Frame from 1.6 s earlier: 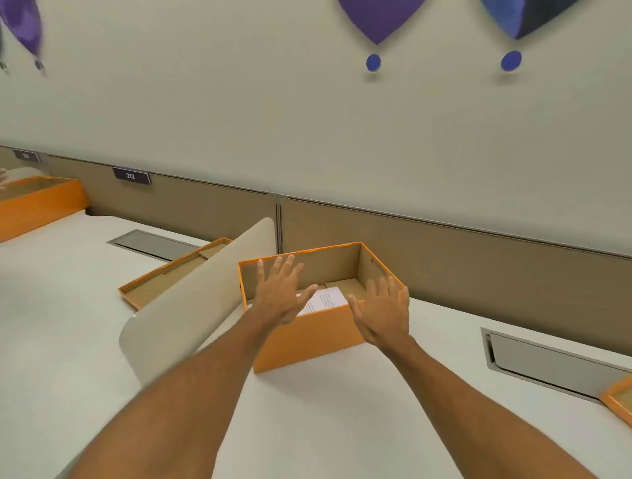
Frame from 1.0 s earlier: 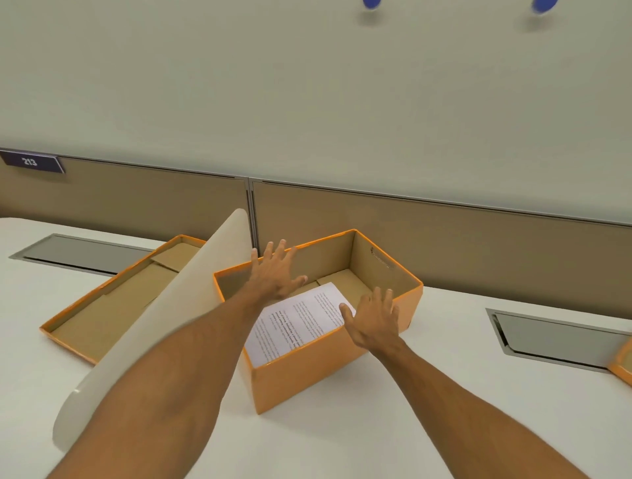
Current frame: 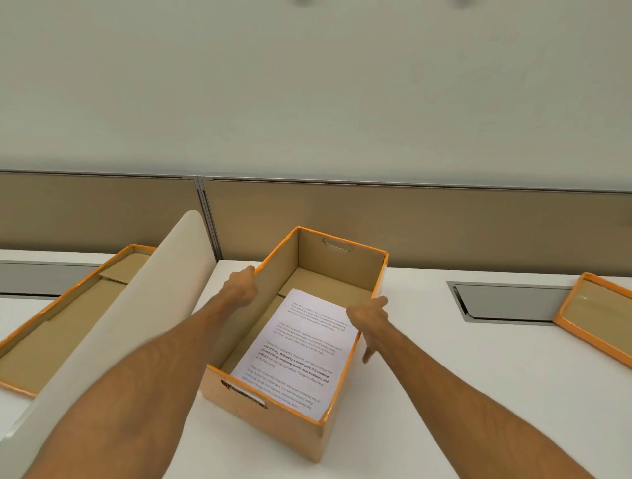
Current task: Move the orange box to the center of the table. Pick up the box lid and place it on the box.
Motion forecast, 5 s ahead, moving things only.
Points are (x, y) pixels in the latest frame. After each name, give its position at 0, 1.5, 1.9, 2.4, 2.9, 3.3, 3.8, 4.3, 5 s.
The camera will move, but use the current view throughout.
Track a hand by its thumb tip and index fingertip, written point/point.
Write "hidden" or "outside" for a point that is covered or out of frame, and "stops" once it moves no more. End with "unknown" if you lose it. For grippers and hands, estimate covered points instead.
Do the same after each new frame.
orange cardboard box: (298, 338) outside outside outside stops
orange box lid: (604, 316) (604, 316) (604, 316) (604, 316) (604, 316) (604, 316) (604, 316) outside outside
left hand: (246, 282)/(249, 282) (453, 400)/(442, 391) (454, 394)/(436, 377) (580, 346)/(548, 311) outside outside outside/(623, 342) outside/(603, 334) outside
right hand: (351, 315)/(378, 306) outside/(617, 406) (617, 403)/(608, 401) outside outside outside outside outside outside

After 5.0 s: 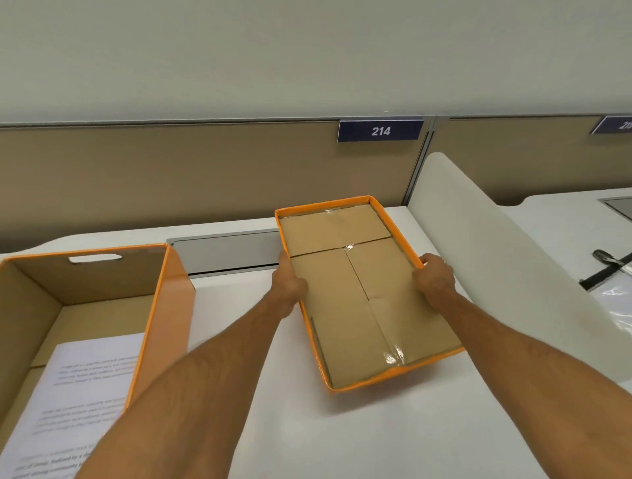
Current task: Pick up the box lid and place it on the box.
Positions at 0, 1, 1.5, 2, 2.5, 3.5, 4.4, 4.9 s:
orange box lid: (361, 288) (91, 270) outside outside outside outside (63, 346) (53, 370)
left hand: (302, 285)/(297, 255) outside outside outside outside outside outside outside
right hand: (425, 273)/(420, 266) (204, 248)/(219, 239) (97, 290)/(114, 285) outside outside (68, 264)/(92, 251) (137, 301)/(145, 302) (128, 325)/(140, 330)

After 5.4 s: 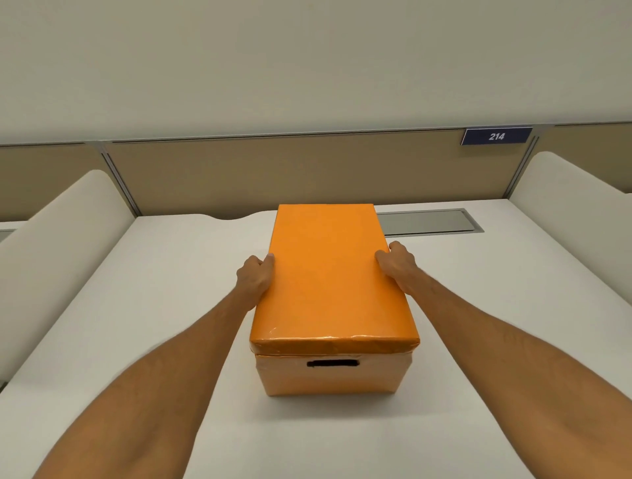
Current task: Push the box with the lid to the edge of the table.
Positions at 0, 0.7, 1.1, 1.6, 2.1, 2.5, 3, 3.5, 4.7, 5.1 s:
orange cardboard box: (333, 367) (333, 367) (333, 367) (333, 367) (333, 367) (333, 367) (333, 367) (333, 367) (248, 339) (175, 315)
orange box lid: (330, 272) (330, 271) (333, 269) (331, 270) (333, 272) (333, 272) (333, 272) (333, 272) (237, 248) (176, 235)
left hand: (270, 254)/(263, 265) (281, 277)/(264, 289) (282, 281)/(268, 289) (281, 281)/(266, 288) (311, 232)/(289, 215) (320, 233)/(302, 221) (323, 243)/(302, 220) (296, 244)/(263, 246) (207, 241)/(171, 237) (147, 229)/(120, 224)
right hand: (381, 252)/(385, 252) (363, 276)/(391, 262) (364, 279)/(392, 262) (363, 280)/(391, 263) (341, 237)/(361, 223) (336, 236)/(355, 224) (336, 237)/(355, 223) (352, 251)/(388, 243) (256, 229)/(283, 217) (193, 217)/(225, 210)

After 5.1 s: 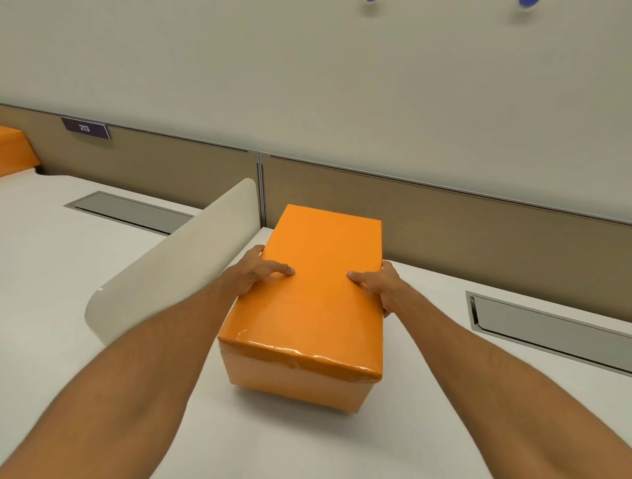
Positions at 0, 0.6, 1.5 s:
orange cardboard box: (298, 380) (259, 320) (240, 306)
orange box lid: (318, 281) (282, 248) (272, 238)
left hand: (293, 266)/(264, 247) (261, 231)/(244, 221) (249, 216)/(239, 206)
right hand: (343, 268)/(371, 264) (304, 242)/(337, 236) (292, 235)/(327, 230)

